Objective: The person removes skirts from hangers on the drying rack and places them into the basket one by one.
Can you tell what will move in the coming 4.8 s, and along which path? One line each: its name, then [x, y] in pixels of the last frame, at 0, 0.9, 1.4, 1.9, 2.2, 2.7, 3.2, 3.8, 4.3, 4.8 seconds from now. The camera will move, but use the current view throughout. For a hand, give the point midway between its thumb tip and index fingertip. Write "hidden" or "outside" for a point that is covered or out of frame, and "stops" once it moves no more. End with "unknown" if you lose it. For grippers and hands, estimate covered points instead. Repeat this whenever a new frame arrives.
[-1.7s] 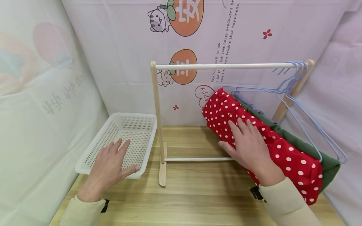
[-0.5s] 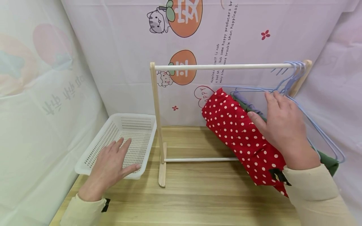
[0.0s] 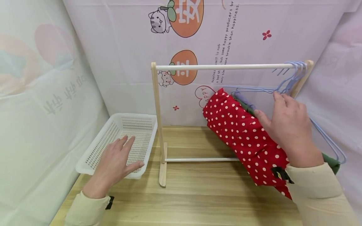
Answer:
red polka-dot skirt: [255, 143] [255, 143] [255, 143] [255, 143] [255, 143] [256, 145] [256, 147] [254, 148] [251, 148] [249, 148]
light blue wire hanger: [278, 93] [278, 93] [278, 93] [278, 93] [278, 93] [278, 93] [275, 93] [270, 93] [266, 93] [263, 93]
left hand: [142, 150] [149, 139] [154, 129] [158, 118] [160, 115] [166, 114] [164, 113] stops
right hand: [271, 102] [277, 101] [279, 101] [279, 102] [279, 102] [278, 102] [276, 102] [275, 101] [272, 103] [270, 106]

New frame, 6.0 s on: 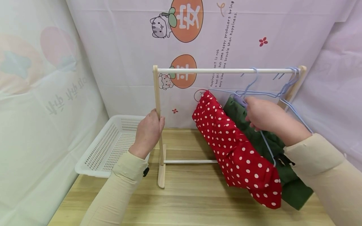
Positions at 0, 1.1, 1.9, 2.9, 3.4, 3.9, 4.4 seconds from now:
red polka-dot skirt: [234, 148] [225, 149] [221, 150] [214, 150] [209, 150] [206, 152] [204, 152]
light blue wire hanger: [245, 95] [232, 96] [226, 97] [217, 97] [212, 96] [208, 96] [203, 96]
right hand: [247, 106] [235, 107] [229, 107] [220, 106] [214, 106] [209, 106] [204, 103]

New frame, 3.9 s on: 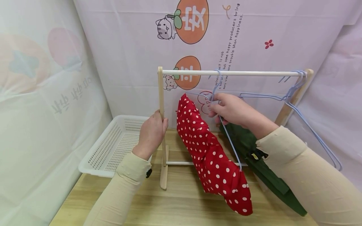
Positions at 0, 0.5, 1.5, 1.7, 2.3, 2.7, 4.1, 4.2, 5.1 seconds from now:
light blue wire hanger: [213, 98] [208, 98] [203, 97] stops
left hand: [168, 116] [167, 116] [168, 117] [168, 118] [168, 118] [169, 117] [180, 125] [182, 127] [185, 143]
right hand: [213, 107] [208, 105] [204, 104] stops

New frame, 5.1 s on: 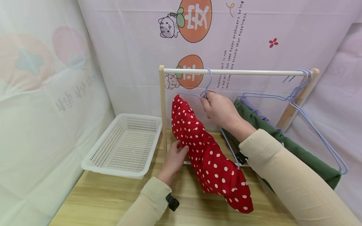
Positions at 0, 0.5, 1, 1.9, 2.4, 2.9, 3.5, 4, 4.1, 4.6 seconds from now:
left hand: [187, 143] [192, 148] [190, 150] [186, 148] [183, 142] [182, 141] [185, 138] [190, 136] [191, 136] [194, 133]

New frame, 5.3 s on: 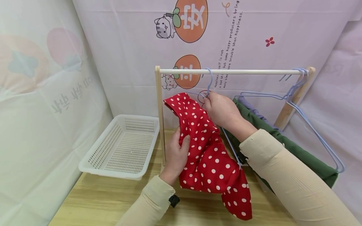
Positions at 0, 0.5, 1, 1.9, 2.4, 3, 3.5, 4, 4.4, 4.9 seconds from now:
red polka-dot skirt: [205, 152] [205, 154] [205, 156] [202, 149] [196, 145] [192, 143] [189, 144] [186, 144] [182, 144] [179, 144]
left hand: [193, 132] [193, 131] [192, 130] [185, 122] [173, 116] [164, 114] [158, 116] [151, 118] [143, 120] [134, 122]

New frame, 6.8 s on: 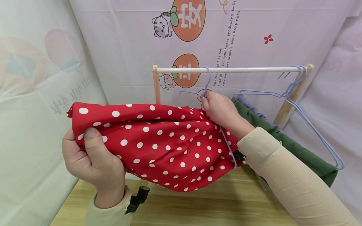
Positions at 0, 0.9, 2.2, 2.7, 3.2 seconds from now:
red polka-dot skirt: [160, 143] [144, 151] [130, 154] [123, 156] [117, 157]
left hand: [94, 126] [82, 126] [54, 128] [39, 131] [34, 131]

